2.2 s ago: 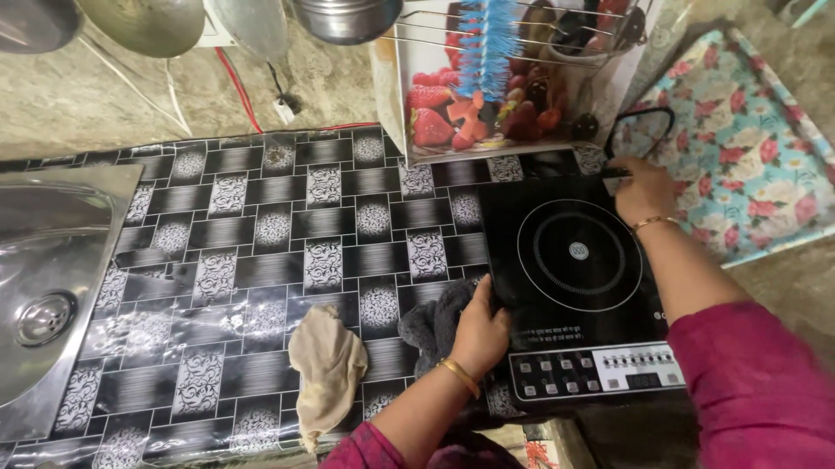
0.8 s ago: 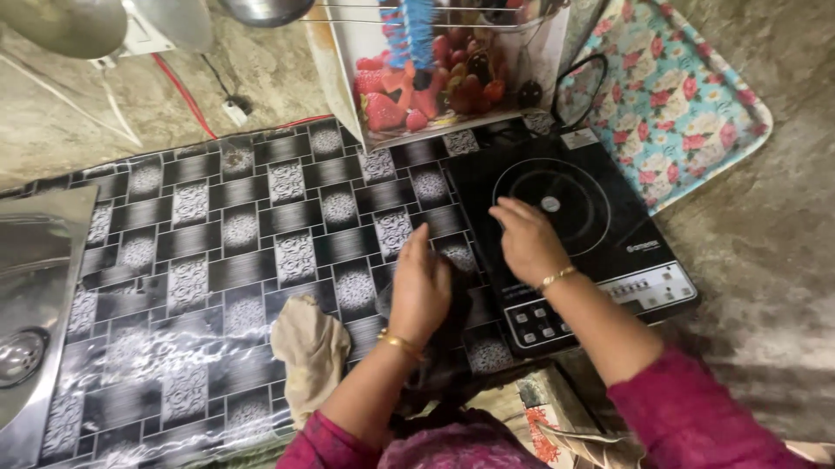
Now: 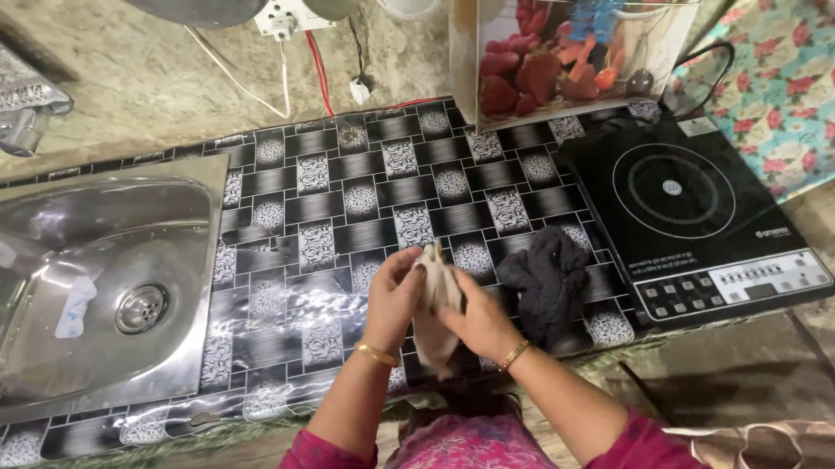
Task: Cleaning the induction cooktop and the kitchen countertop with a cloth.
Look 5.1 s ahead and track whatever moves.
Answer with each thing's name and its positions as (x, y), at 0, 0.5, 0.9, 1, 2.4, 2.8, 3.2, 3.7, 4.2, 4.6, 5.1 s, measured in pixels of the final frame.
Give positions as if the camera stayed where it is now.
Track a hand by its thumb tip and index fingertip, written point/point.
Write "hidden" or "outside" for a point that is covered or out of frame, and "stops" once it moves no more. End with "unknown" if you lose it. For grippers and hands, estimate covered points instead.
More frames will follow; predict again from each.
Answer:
beige cloth: (434, 306) (487, 292) (636, 243) (687, 236) (648, 253) stops
dark grey cloth: (547, 283) (547, 283) (552, 257) (555, 255) (396, 222) (370, 300) (435, 136) (277, 146) (255, 272) (352, 226) (260, 298)
left hand: (420, 271)/(419, 253) (478, 275)/(473, 249) (574, 279)/(570, 242) (582, 303)/(579, 244) (315, 301)/(292, 278) (262, 308)/(239, 292) (263, 312)/(233, 293) (268, 308)/(233, 289) (261, 304)/(216, 283) (249, 305)/(208, 285) (215, 314)/(199, 288)
right hand: (439, 308)/(447, 265) (504, 283)/(523, 244) (627, 267)/(648, 228) (682, 254)/(717, 217) (360, 246)/(387, 197) (382, 320)/(361, 288) (408, 134)/(428, 111) (253, 162)/(259, 133) (263, 294)/(237, 272) (356, 241)/(341, 214) (250, 341)/(229, 308)

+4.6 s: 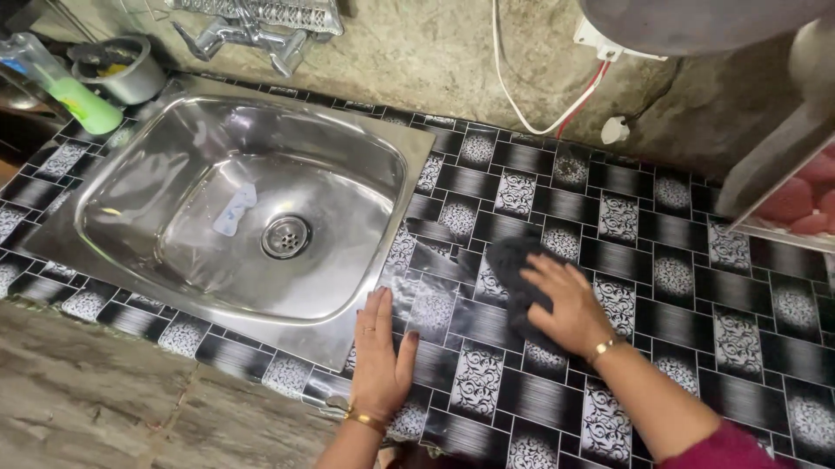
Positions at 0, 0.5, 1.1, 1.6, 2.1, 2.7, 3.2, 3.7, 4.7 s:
dark grey cloth: (524, 283) (405, 313) (423, 297) (629, 417) (456, 376) (513, 304) (711, 454) (564, 411) (693, 400)
left hand: (415, 332)/(386, 290) (386, 328)/(375, 287) (360, 316)/(361, 275) (399, 334)/(407, 294) (431, 336)/(437, 298) (458, 340)/(461, 302) (494, 351)/(487, 308) (494, 346)/(492, 309) (502, 349)/(489, 303)
right hand: (532, 309)/(526, 271) (394, 361)/(390, 318) (392, 317)/(412, 277) (599, 427)/(626, 395) (428, 414)/(434, 366) (479, 327)/(496, 288) (674, 448)/(710, 423) (544, 449)/(552, 400) (669, 414)/(691, 382)

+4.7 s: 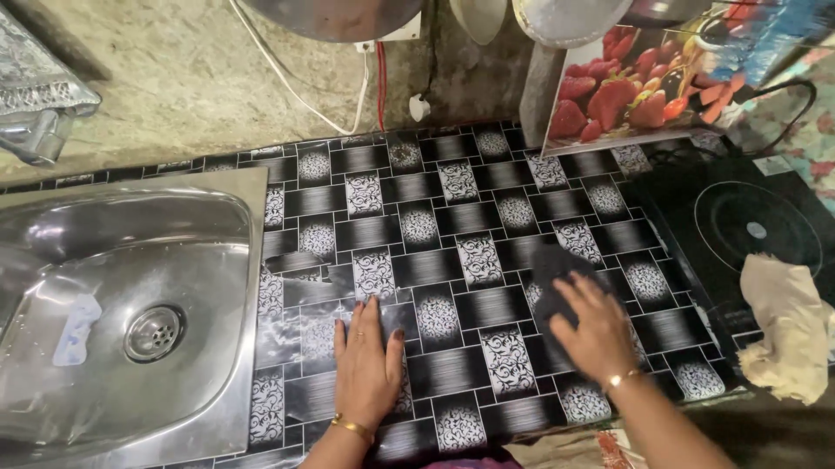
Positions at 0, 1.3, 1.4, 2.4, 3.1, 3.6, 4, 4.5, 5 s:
dark grey cloth: (565, 296) (522, 241) (469, 240) (604, 283) (379, 379) (408, 261) (300, 387) (296, 283) (313, 401)
left hand: (398, 334)/(370, 300) (403, 336)/(366, 301) (402, 337)/(365, 302) (399, 337)/(367, 301) (316, 351)/(299, 313) (279, 358)/(272, 322) (240, 376)/(239, 328) stops
right hand: (554, 316)/(559, 282) (498, 265)/(507, 229) (447, 266)/(451, 229) (579, 307)/(595, 274) (395, 424)/(373, 386) (388, 287)/(393, 249) (311, 433)/(287, 396) (293, 308)/(286, 278) (320, 444)/(302, 406)

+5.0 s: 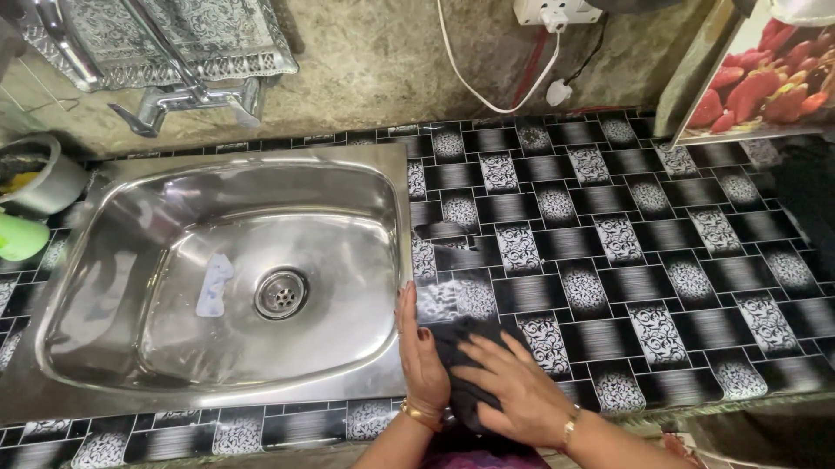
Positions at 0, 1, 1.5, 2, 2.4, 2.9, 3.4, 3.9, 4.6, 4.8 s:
dark grey cloth: (470, 365) (535, 370) (462, 302) (641, 301) (517, 308) (659, 277) (633, 359) (638, 224) (697, 277) (645, 231)
left hand: (424, 329)/(411, 288) (431, 329)/(420, 287) (431, 329)/(420, 289) (437, 331)/(426, 290) (483, 309)/(471, 279) (530, 311)/(503, 275) stops
right hand: (480, 406)/(459, 369) (533, 401)/(522, 363) (453, 327)/(449, 287) (620, 319)/(630, 285) (518, 340)/(509, 301) (635, 298)/(643, 265) (642, 395)/(615, 355) (620, 246)/(621, 216) (686, 299)/(687, 266) (625, 253)/(628, 220)

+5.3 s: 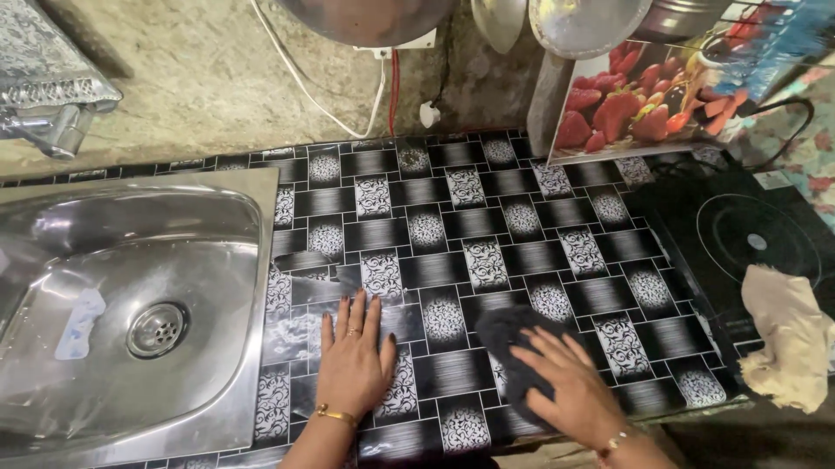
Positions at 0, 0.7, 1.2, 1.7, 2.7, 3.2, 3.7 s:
dark grey cloth: (528, 356) (468, 260) (573, 334) (474, 241) (385, 238) (504, 188) (348, 173)
left hand: (388, 338)/(372, 299) (390, 338)/(372, 301) (388, 337)/(372, 298) (388, 337)/(370, 299) (362, 319)/(342, 286) stops
right hand: (528, 391)/(515, 348) (454, 291)/(456, 254) (567, 360)/(567, 324) (454, 266)/(458, 230) (371, 268)/(370, 232) (480, 202)/(494, 175) (318, 193)/(335, 164)

